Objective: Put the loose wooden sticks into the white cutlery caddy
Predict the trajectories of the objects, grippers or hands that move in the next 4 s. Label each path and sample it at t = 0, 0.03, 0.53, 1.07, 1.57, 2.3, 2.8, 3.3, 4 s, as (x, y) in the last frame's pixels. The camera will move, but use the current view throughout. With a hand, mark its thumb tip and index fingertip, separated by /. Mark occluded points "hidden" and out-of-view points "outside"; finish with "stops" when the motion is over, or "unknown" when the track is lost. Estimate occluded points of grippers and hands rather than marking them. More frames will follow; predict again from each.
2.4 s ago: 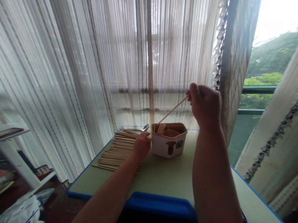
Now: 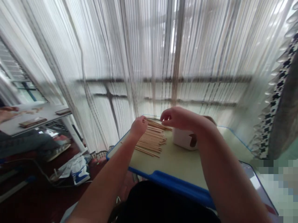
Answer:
wooden stick: hidden hidden hidden (152, 127) (185, 103) (193, 104) (180, 113) hidden hidden
left hand: (146, 122)/(147, 118) (143, 123)/(145, 120) (142, 129)/(143, 124) (140, 128)/(143, 124) (159, 115)/(160, 116) (166, 123)/(165, 122) (163, 120)/(162, 119) (143, 120)/(142, 116) (150, 127)/(151, 128)
right hand: (166, 124)/(162, 123) (162, 128)/(159, 128) (162, 143)/(160, 141) (162, 136)/(164, 139) (210, 88)/(202, 89) (203, 88)/(199, 89) (184, 107)/(181, 107) (162, 141)/(162, 140) (162, 133)/(162, 135)

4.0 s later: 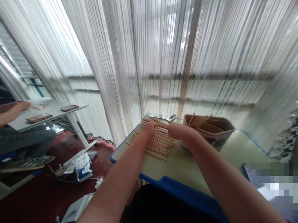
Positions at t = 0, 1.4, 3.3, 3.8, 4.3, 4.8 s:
white cutlery caddy: (208, 131) (205, 135) (195, 134) stops
wooden stick: (161, 126) (203, 121) hidden hidden hidden hidden
wooden stick: hidden hidden hidden (199, 89) (206, 95) (203, 109)
left hand: (156, 127)/(158, 128) (190, 140)/(188, 128) (145, 117)/(143, 113) (165, 115)/(163, 110) (172, 120)/(174, 119) (183, 125)/(179, 120)
right hand: (171, 134)/(170, 136) (205, 110)/(201, 112) unknown

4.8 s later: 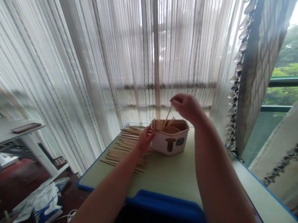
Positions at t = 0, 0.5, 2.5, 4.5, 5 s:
wooden stick: (168, 116) (158, 123) hidden hidden hidden
wooden stick: hidden hidden hidden (131, 108) (150, 117)
left hand: (156, 132)/(154, 127) (161, 136)/(157, 129) (140, 148)/(142, 148) (129, 106)/(127, 106) (150, 116)/(147, 110)
right hand: (173, 102)/(170, 103) (161, 111)/(160, 112) unknown

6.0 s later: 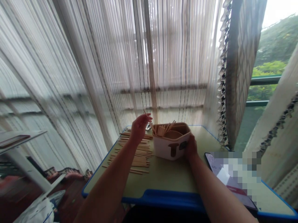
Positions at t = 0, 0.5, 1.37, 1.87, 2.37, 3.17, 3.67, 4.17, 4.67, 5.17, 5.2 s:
wooden stick: (150, 123) (152, 127) (155, 129) hidden hidden hidden hidden hidden hidden hidden hidden
bunch of wooden sticks: (161, 130) (161, 130) (161, 130) (164, 129) (164, 128) (164, 128) (154, 130) (155, 131) (152, 128) stops
left hand: (149, 118)/(150, 114) (152, 121)/(151, 115) (152, 121)/(153, 118) (163, 130)/(162, 118) (168, 128)/(166, 123) (172, 123)/(170, 123) (156, 121)/(152, 119) (159, 118)/(153, 115) (138, 128)/(138, 126) (145, 152)/(148, 152) (145, 152)/(148, 152)

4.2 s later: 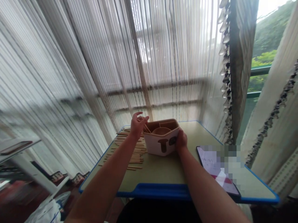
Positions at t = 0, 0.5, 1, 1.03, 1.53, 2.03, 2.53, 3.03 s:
wooden stick: hidden hidden hidden hidden (134, 140) (126, 105) (145, 119) (146, 121)
left hand: (148, 116)/(144, 114) (131, 127)/(132, 125) (139, 150)/(142, 149) (139, 150)/(142, 149) (140, 143)/(142, 144) (119, 100)/(117, 99) (143, 103)/(141, 102) (146, 115)/(147, 109)

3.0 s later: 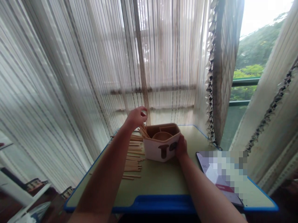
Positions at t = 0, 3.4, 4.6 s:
left hand: (146, 118)/(147, 112) (132, 150)/(135, 150) (135, 148)/(134, 151)

